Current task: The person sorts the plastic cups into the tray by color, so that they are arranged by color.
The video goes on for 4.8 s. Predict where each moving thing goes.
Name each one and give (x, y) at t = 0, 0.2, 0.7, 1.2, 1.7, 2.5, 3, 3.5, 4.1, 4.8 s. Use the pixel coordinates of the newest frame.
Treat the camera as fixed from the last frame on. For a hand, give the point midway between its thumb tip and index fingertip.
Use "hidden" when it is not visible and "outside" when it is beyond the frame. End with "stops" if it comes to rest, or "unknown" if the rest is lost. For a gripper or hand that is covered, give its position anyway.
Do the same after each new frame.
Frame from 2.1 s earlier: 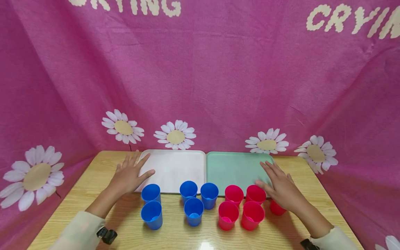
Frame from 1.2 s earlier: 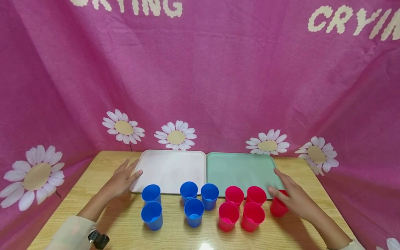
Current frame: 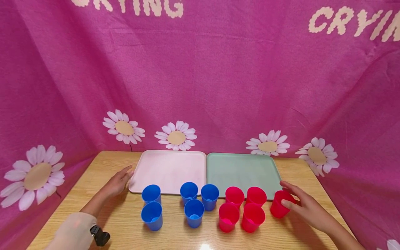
red plastic cup: (282, 204) (282, 204) (282, 204) (282, 204) (282, 204) (282, 196) (277, 188) (265, 179) (252, 173) (237, 165)
right hand: (280, 188) (281, 190) (283, 195) (282, 196) (281, 195) (281, 188) (276, 180) (264, 172) (252, 166) (237, 159)

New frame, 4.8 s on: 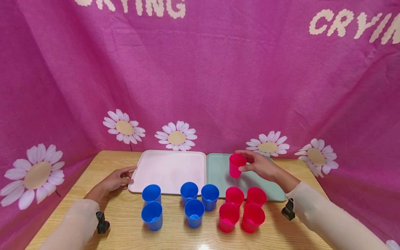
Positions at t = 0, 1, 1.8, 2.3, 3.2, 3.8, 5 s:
red plastic cup: (237, 165) (208, 157) (186, 156) (177, 157) stops
right hand: (237, 159) (210, 150) (187, 150) (179, 151) (179, 152) (190, 150) (216, 150)

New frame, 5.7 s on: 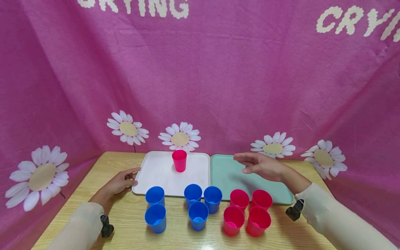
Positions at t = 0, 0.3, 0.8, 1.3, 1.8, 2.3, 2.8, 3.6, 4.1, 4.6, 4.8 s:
red plastic cup: (261, 199) (261, 199) (261, 199) (261, 199) (261, 199) (261, 199) (261, 199) (260, 193) (254, 186) (242, 177) (237, 175)
right hand: (239, 161) (246, 167) (254, 176) (260, 185) (261, 192) (260, 194) (261, 193) (260, 186) (254, 177) (243, 169) (238, 167)

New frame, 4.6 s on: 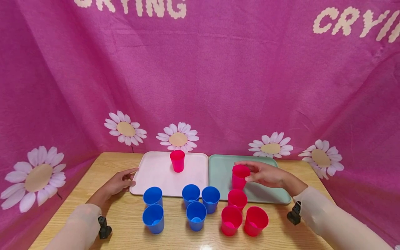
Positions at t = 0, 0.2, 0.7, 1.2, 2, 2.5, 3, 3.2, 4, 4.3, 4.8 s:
red plastic cup: (240, 177) (235, 175) (224, 174) (211, 171) (189, 174) (181, 178) stops
right hand: (241, 169) (236, 167) (225, 166) (212, 163) (190, 169) (182, 172) (180, 173) (181, 173) (187, 168) (190, 166) (201, 162)

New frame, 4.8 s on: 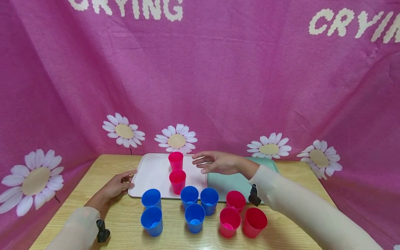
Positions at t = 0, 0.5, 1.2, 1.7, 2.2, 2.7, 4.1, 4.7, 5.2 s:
red plastic cup: (254, 222) (254, 222) (254, 222) (254, 222) (254, 222) (254, 222) (255, 221) (259, 212) (259, 199)
right hand: (199, 163) (211, 165) (229, 169) (242, 175) (250, 185) (256, 198) (255, 209) (259, 199) (258, 189)

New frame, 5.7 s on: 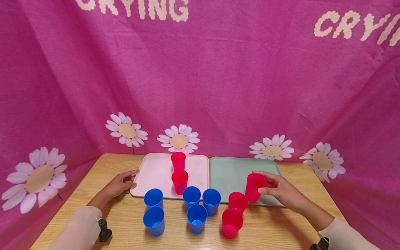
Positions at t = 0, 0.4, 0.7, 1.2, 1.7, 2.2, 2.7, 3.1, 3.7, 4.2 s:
red plastic cup: (256, 187) (249, 178) (242, 173) (229, 167) (217, 161) (207, 159) (203, 159) stops
right hand: (256, 179) (250, 170) (244, 165) (230, 159) (217, 154) (209, 152) (204, 153) (204, 154) (209, 155) (218, 160)

